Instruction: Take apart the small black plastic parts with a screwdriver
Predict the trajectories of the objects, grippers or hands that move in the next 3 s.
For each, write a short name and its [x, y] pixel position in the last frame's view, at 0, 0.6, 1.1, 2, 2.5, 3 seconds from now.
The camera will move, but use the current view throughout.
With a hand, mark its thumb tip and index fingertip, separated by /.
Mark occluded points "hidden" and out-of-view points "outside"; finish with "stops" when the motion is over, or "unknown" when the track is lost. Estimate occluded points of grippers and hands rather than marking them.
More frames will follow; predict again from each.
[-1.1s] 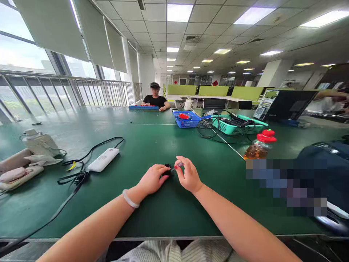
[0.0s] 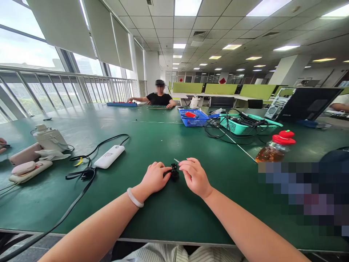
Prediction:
small screwdriver with clear handle: [181, 163] [169, 165] [159, 168] [160, 172] stops
small black plastic housing: [174, 171] [170, 173] [167, 174] [171, 177] [183, 184] [261, 199]
left hand: [170, 173]/[172, 168] [169, 173]/[175, 163] [166, 162]/[167, 164] [169, 165]/[171, 165] stops
right hand: [186, 168]/[179, 170] [176, 181]/[164, 182] [168, 182]/[166, 169] [166, 183]/[166, 177] [178, 190]/[179, 185] [260, 212]/[257, 207]

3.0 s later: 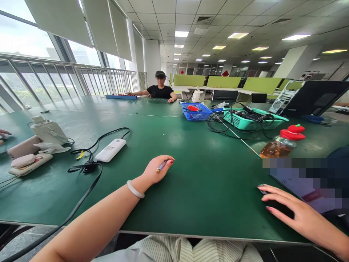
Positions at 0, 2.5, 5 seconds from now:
small black plastic housing: [265, 194] hidden [284, 210]

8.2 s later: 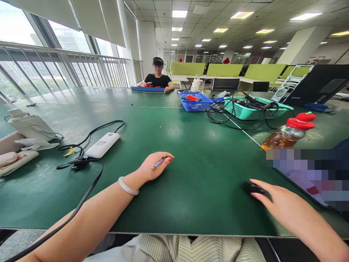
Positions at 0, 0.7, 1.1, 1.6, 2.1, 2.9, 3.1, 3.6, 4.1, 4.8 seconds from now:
small screwdriver with clear handle: [159, 163] [170, 166] [176, 172] [200, 145] [198, 160] [197, 159] [197, 157] stops
small black plastic housing: [252, 188] hidden hidden [175, 167] [174, 165] stops
left hand: [171, 158]/[173, 159] [177, 169]/[183, 161] [180, 174]/[182, 152] [178, 171]/[183, 160] [177, 168]/[181, 160] [171, 166]/[180, 156] [174, 167]/[179, 154] [176, 167]/[181, 159] [172, 165]/[180, 158] [174, 166]/[181, 155]
right hand: [254, 190]/[249, 182] [164, 186]/[155, 185] [176, 180]/[166, 179] [205, 138]/[201, 141] [188, 158]/[189, 154] [194, 157]/[193, 150] [193, 156]/[190, 155] [195, 153]/[192, 154] [194, 151]/[193, 150] [197, 152]/[195, 152]

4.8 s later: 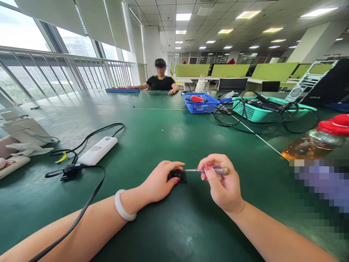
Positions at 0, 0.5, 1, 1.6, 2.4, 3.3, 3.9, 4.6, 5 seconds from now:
small screwdriver with clear handle: [209, 171] [207, 170] [203, 159] [199, 160] [198, 164] [208, 171] [200, 176] [202, 165] [196, 177]
right hand: [207, 166]/[204, 166] [203, 164]/[201, 164] [203, 148]/[205, 152] [199, 152]/[202, 157] [199, 149]/[201, 153] [203, 158]/[201, 162] [191, 172]/[189, 175] [201, 152]/[200, 162] [190, 174]/[190, 184]

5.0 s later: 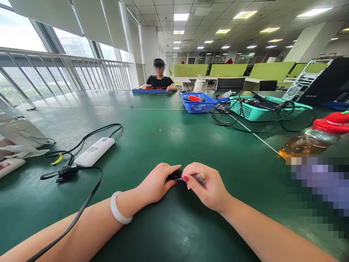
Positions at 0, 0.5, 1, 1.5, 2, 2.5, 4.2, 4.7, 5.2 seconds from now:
small screwdriver with clear handle: [192, 177] [192, 174] [203, 170] [198, 169] [204, 159] [206, 166] [207, 168] stops
small black plastic housing: [175, 175] [177, 175] [177, 176] [177, 175] [176, 173] [175, 175] [94, 192] [79, 195] [66, 194]
left hand: [176, 181]/[183, 168] [177, 181]/[184, 170] [176, 181]/[184, 167] [175, 180]/[184, 168] [170, 169]/[181, 160] [163, 170]/[171, 166] [90, 194]/[103, 184] [86, 198]/[91, 188] [55, 193]/[67, 184]
right hand: [185, 174]/[186, 184] [182, 168]/[188, 179] [198, 159]/[196, 174] [191, 160]/[192, 171] [208, 147]/[201, 157] [209, 140]/[205, 153] [208, 143]/[201, 152] stops

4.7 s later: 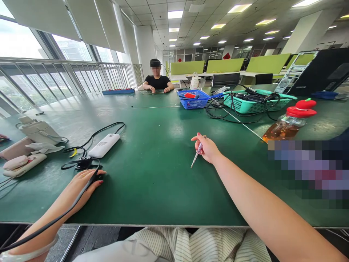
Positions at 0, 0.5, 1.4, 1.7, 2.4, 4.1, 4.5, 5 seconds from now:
small screwdriver with clear handle: [197, 153] [197, 154] [197, 154] [197, 154] [197, 154] [196, 154] [196, 154] [205, 145]
small black plastic housing: [97, 178] [86, 177] [87, 181] [85, 182] [93, 170] [89, 178] [84, 181] [168, 160]
left hand: [102, 178]/[104, 173] [79, 175]/[86, 170] [77, 180]/[89, 174] [74, 183]/[88, 177] [103, 169]/[97, 161] [93, 179]/[94, 174] [89, 180]/[90, 174] [168, 163]/[173, 160]
right hand: [196, 132]/[192, 141] [196, 132]/[192, 141] [196, 133]/[192, 141] [196, 133]/[192, 141] [195, 132]/[192, 141] [194, 133]/[191, 142] [194, 133]/[190, 142] [208, 130]/[202, 136]

